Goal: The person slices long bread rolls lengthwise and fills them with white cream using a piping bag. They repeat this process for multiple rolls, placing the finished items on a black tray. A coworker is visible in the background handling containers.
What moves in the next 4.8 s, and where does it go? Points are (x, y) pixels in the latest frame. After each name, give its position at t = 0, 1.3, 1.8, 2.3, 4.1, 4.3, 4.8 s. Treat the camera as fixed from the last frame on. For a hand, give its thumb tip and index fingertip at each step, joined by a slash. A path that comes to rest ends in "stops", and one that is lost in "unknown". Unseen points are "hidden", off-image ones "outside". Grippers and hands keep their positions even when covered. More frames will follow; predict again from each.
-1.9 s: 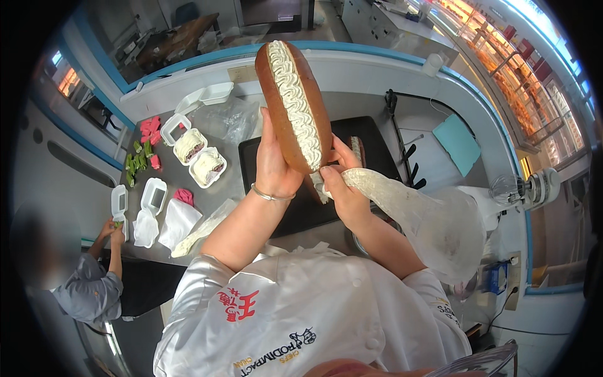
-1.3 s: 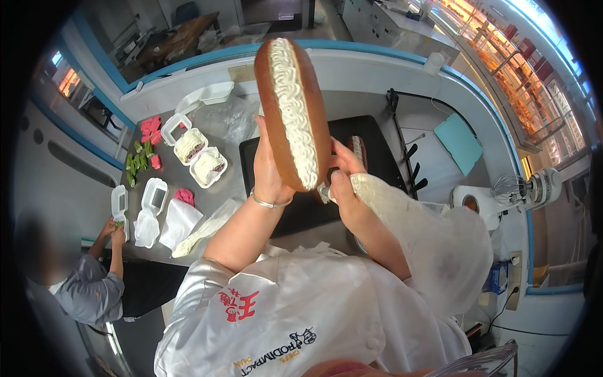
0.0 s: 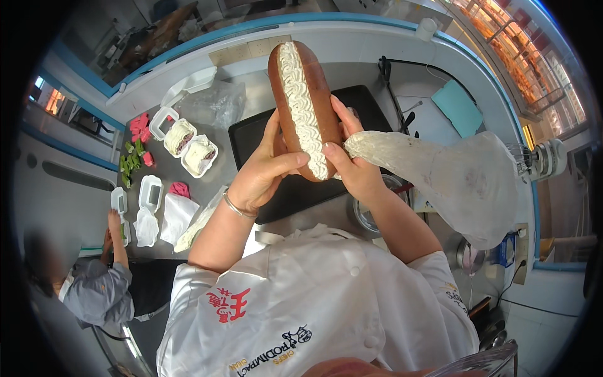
cream-filled bread roll: (303, 109) (306, 116) (292, 110) (293, 116) hidden hidden hidden
clear piping bag with white cream: (410, 160) (397, 127) (400, 154) (403, 148) (439, 224) (437, 225) (430, 237)
left hand: (305, 157)/(295, 109) (301, 154)/(301, 111) (295, 150)/(283, 107) (294, 156)/(290, 116) unknown
right hand: (325, 147)/(334, 99) (330, 131)/(322, 105) (324, 150)/(326, 113) (330, 148)/(321, 121) (484, 224)/(411, 223) (467, 233)/(399, 223) (430, 251)/(381, 223)

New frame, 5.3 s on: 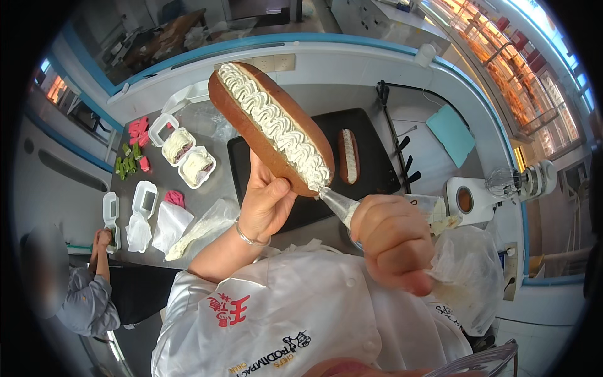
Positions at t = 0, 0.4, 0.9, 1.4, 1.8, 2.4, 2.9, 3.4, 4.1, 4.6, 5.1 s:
cream-filled bread roll: hidden (276, 129) (281, 132) (286, 136) (277, 134) (278, 132) hidden hidden (283, 155) (271, 180) (271, 182)
clear piping bag with white cream: (424, 259) (417, 271) (429, 258) (427, 268) (417, 282) (437, 257) (445, 251) (407, 293) (451, 228) (444, 226) (425, 207)
right hand: (419, 288)/(385, 256) (390, 307)/(371, 260) (441, 285)/(394, 253) (425, 305)/(389, 265) (378, 327)/(373, 269) (442, 286)/(398, 252) (431, 266)/(399, 240) (359, 323)/(373, 269) (467, 197)/(431, 222) (451, 192)/(427, 220) (425, 172)/(405, 206)

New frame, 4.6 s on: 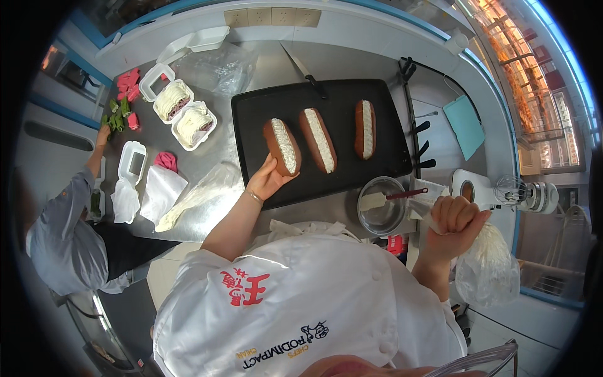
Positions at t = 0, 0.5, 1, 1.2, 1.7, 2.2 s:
clear piping bag with white cream: (476, 240) (466, 220) (470, 261) (459, 299) (405, 365) outside
left hand: (275, 158)/(283, 144) (251, 172)/(271, 167) (272, 211)/(278, 206) (289, 238)/(293, 231) (309, 256)/(312, 247) (354, 323)/(360, 321)
right hand: (490, 209)/(460, 230) (474, 185)/(445, 212) (480, 237)/(451, 254) (470, 273)/(444, 286) (422, 331)/(411, 329) outside

